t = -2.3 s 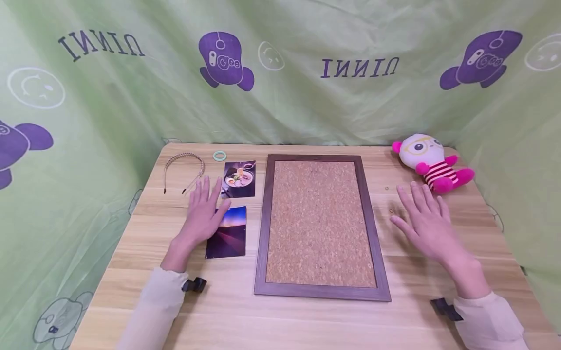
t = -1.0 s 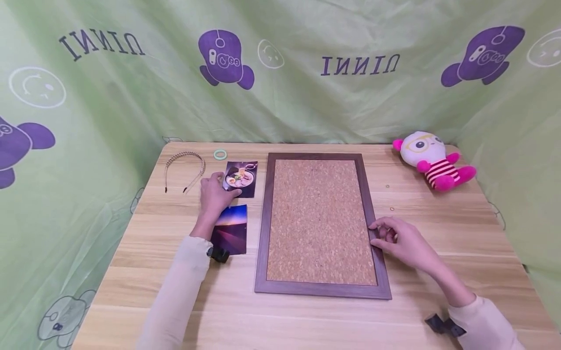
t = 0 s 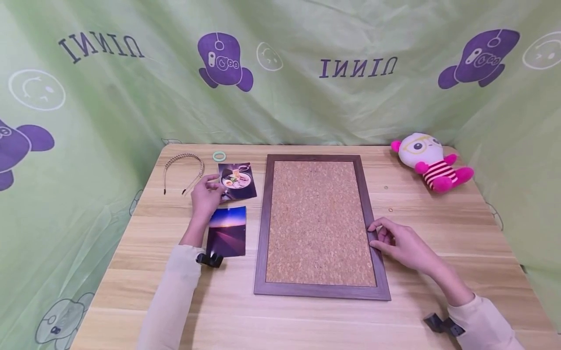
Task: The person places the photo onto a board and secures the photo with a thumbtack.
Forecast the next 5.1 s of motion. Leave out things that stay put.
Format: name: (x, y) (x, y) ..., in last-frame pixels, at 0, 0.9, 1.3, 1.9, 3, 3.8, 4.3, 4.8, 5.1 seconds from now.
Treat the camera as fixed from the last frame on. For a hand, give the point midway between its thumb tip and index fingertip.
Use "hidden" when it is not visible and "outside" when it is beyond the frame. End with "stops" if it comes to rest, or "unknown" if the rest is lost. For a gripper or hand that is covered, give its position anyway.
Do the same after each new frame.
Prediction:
ramen bowl photo: (238, 181) (281, 180) (300, 185) (310, 190) stops
small thumbtack: (390, 209) (390, 209) (390, 209) (390, 209) (390, 209) (390, 208) (388, 209) (386, 198) (368, 195)
left hand: (221, 182) (263, 180) (283, 185) (295, 189) (300, 207) unknown
right hand: (371, 239) (371, 239) (371, 239) (371, 240) (382, 231) (393, 212) (392, 210) (389, 200) (372, 195)

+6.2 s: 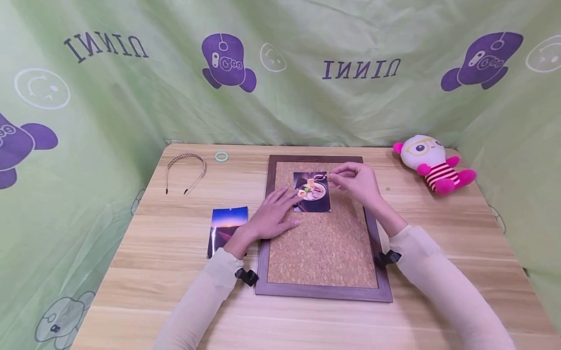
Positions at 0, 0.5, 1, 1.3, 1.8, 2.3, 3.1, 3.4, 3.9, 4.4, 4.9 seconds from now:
small thumbtack: (328, 175) (314, 172) stops
right hand: (332, 175) (318, 170) (312, 168) (311, 171) (312, 172) (313, 173) (312, 173) (313, 173) (312, 171) (322, 177) (337, 191)

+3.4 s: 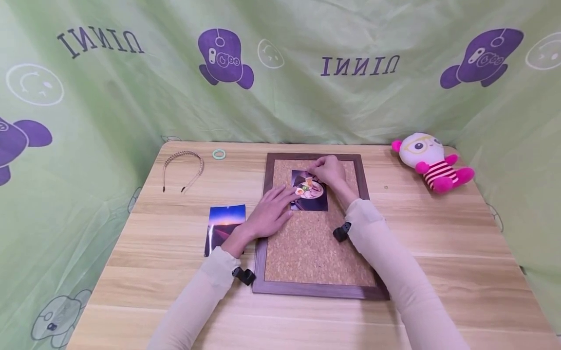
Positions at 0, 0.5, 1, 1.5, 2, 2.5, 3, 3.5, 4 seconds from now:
left hand: (297, 204) (296, 204) (290, 199) (264, 212) (231, 223) (213, 222) (211, 228) stops
right hand: (311, 171) (310, 169) (320, 175) (335, 189) (352, 210) (367, 229) (373, 241) stops

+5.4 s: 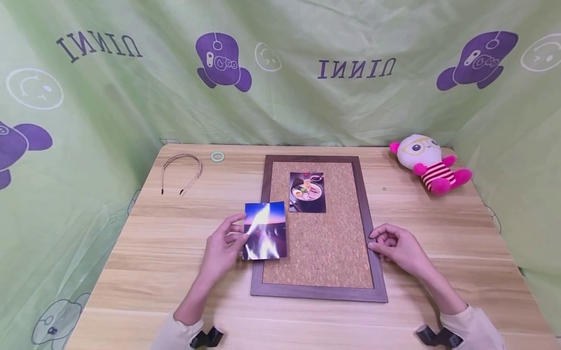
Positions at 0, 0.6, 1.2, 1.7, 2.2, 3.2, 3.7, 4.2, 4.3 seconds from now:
sunset road photo: (265, 230) (297, 239) (309, 243) stops
left hand: (246, 228) (280, 236) (294, 239) (295, 237) (294, 240) (302, 252) stops
right hand: (372, 244) (373, 244) (372, 244) (373, 244) (373, 243) (372, 244) (376, 227) (389, 198) (390, 196)

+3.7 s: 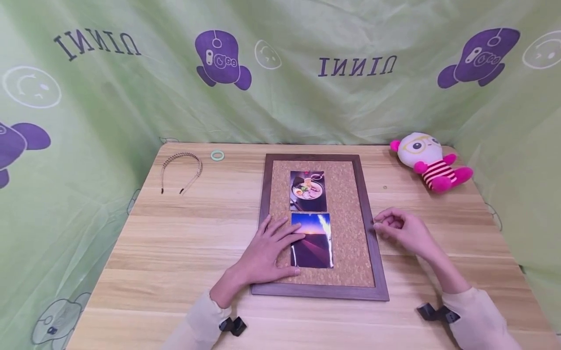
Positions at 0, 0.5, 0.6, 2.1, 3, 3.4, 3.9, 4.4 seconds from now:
small thumbtack: (385, 187) (385, 187) (385, 187) (382, 189) (383, 195) (382, 198) (375, 197) (348, 202)
right hand: (377, 225) (389, 197) (390, 194) (387, 188) (387, 196) (386, 201) (379, 199) (350, 206)

